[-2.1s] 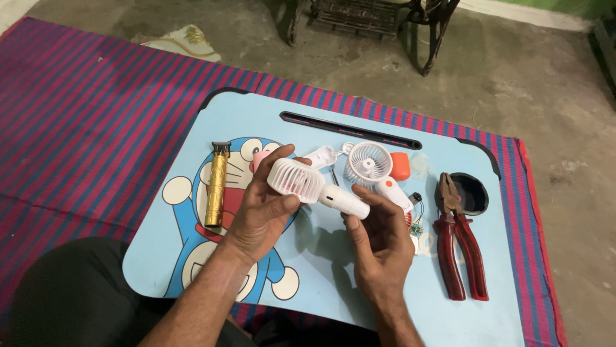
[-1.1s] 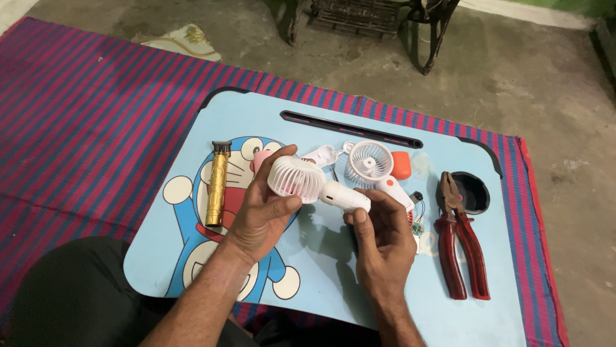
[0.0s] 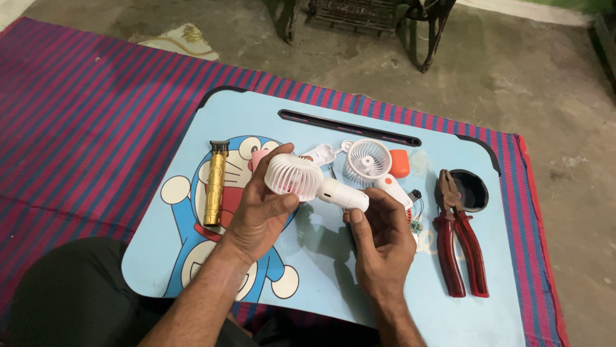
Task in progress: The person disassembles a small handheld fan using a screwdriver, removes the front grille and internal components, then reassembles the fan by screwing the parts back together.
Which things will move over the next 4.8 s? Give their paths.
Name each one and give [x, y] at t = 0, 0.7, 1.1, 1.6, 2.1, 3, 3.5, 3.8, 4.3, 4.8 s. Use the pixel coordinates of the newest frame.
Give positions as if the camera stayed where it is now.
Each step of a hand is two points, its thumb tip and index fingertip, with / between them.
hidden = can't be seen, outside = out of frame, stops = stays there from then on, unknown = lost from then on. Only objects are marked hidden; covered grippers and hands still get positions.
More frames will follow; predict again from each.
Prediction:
left hand: [294, 200]/[291, 148] [294, 200]/[292, 150] [294, 203]/[291, 152] [294, 202]/[293, 152] [295, 200]/[293, 152] [299, 209]/[296, 162] [299, 207]/[298, 162] [299, 208]/[299, 162] stops

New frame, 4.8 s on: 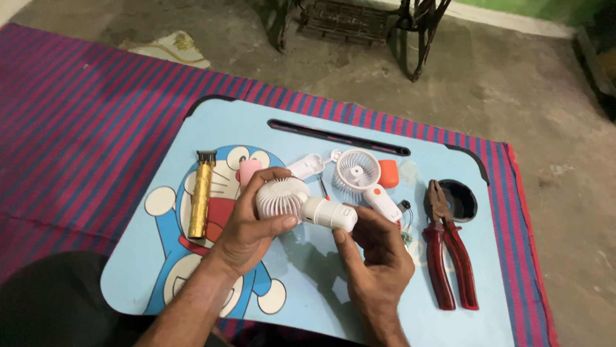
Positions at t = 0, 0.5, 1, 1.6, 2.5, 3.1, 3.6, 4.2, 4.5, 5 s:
white handheld mini fan: [306, 207] [305, 206] [303, 205] [303, 206] [298, 200] [296, 202] stops
red and black screwdriver: [334, 226] [334, 226] [334, 226] [334, 226] [334, 226] [331, 230] [346, 220] [379, 213] [403, 222] [412, 233]
left hand: [291, 222]/[289, 176] [289, 222]/[288, 175] [288, 218]/[283, 171] [288, 218]/[284, 171] [279, 211]/[279, 172] [274, 209]/[280, 175] [275, 209]/[281, 175] [273, 206]/[278, 175] [271, 202]/[277, 175] [268, 200]/[271, 175]
right hand: [339, 234]/[360, 209] [339, 233]/[361, 208] [338, 234]/[359, 208] [339, 233]/[360, 209] [337, 233]/[358, 218] [330, 251]/[344, 226] [355, 233]/[362, 213] [383, 225]/[392, 211] [435, 230]/[420, 220] [420, 231]/[418, 221]

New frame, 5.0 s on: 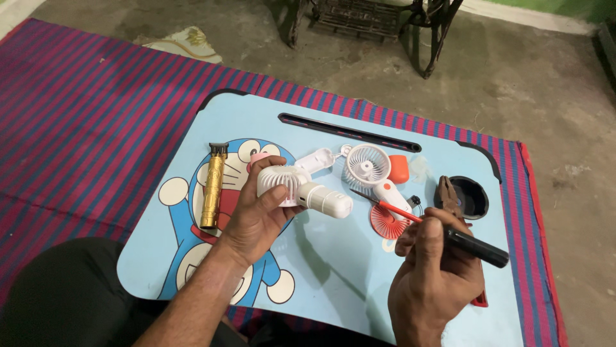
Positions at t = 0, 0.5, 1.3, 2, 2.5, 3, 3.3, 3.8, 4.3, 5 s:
red and black screwdriver: [424, 223] [430, 226] [429, 230] [431, 229] [433, 230] [430, 230] [429, 231] [431, 232] [401, 230] [408, 228]
left hand: [280, 187]/[283, 163] [286, 193]/[280, 161] [283, 186]/[283, 160] [285, 184]/[282, 158] [288, 187]/[281, 158] [287, 187]/[282, 158] [289, 188]/[282, 157] [290, 192]/[283, 159] [296, 200]/[289, 160] [298, 199]/[292, 162]
right hand: [432, 220]/[430, 211] [446, 223]/[432, 213] [443, 231]/[434, 218] [443, 229]/[431, 222] [440, 228]/[431, 220] [429, 229]/[430, 219] [429, 230]/[429, 221] [429, 229]/[431, 221] [393, 227]/[398, 220] [408, 223]/[408, 214]

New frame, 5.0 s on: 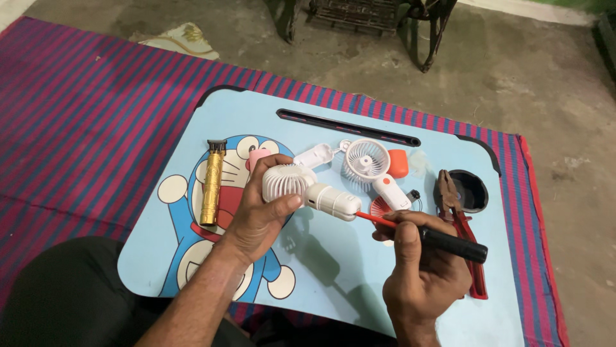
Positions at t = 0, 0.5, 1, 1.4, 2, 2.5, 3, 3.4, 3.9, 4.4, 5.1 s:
red and black screwdriver: [406, 228] [415, 229] [420, 234] [411, 233] [412, 241] [420, 238] [438, 228] [435, 238] [440, 239] [443, 239] [443, 248]
right hand: [407, 223]/[406, 214] [418, 221]/[410, 214] [428, 229]/[421, 215] [367, 221]/[390, 205] [360, 223]/[365, 209] [369, 225]/[374, 213] [394, 214]/[389, 211] [375, 219]/[374, 209] [379, 219]/[375, 213] stops

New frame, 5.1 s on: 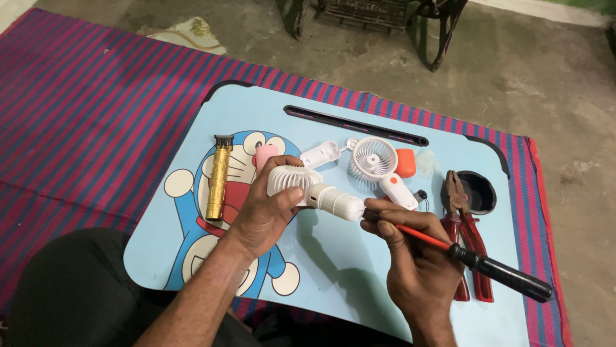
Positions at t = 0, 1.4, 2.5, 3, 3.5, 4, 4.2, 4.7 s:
red and black screwdriver: [451, 249] [457, 252] [411, 259] [405, 259] [399, 261] [394, 261] stops
right hand: [386, 222]/[385, 215] [396, 219]/[399, 213] [365, 223]/[370, 212] [362, 221]/[368, 212] [361, 222]/[366, 215] stops

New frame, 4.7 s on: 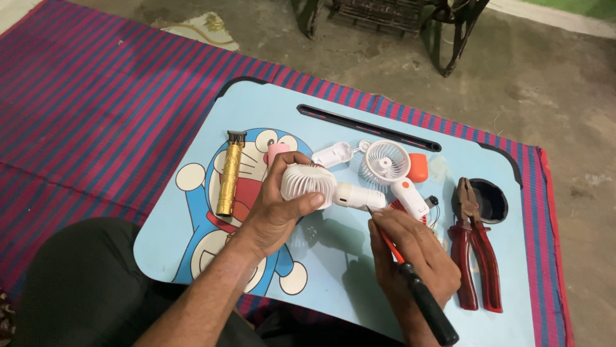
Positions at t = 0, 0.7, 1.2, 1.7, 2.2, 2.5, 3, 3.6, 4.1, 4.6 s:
red and black screwdriver: [403, 264] [392, 266] [388, 266] [383, 267] [384, 265] [383, 267] [381, 268] [380, 264] stops
right hand: [371, 222]/[381, 216] [367, 224]/[373, 216] [367, 223]/[372, 215] [365, 224]/[369, 217] [363, 222]/[371, 216] [365, 225]/[370, 215] [359, 222]/[367, 217] stops

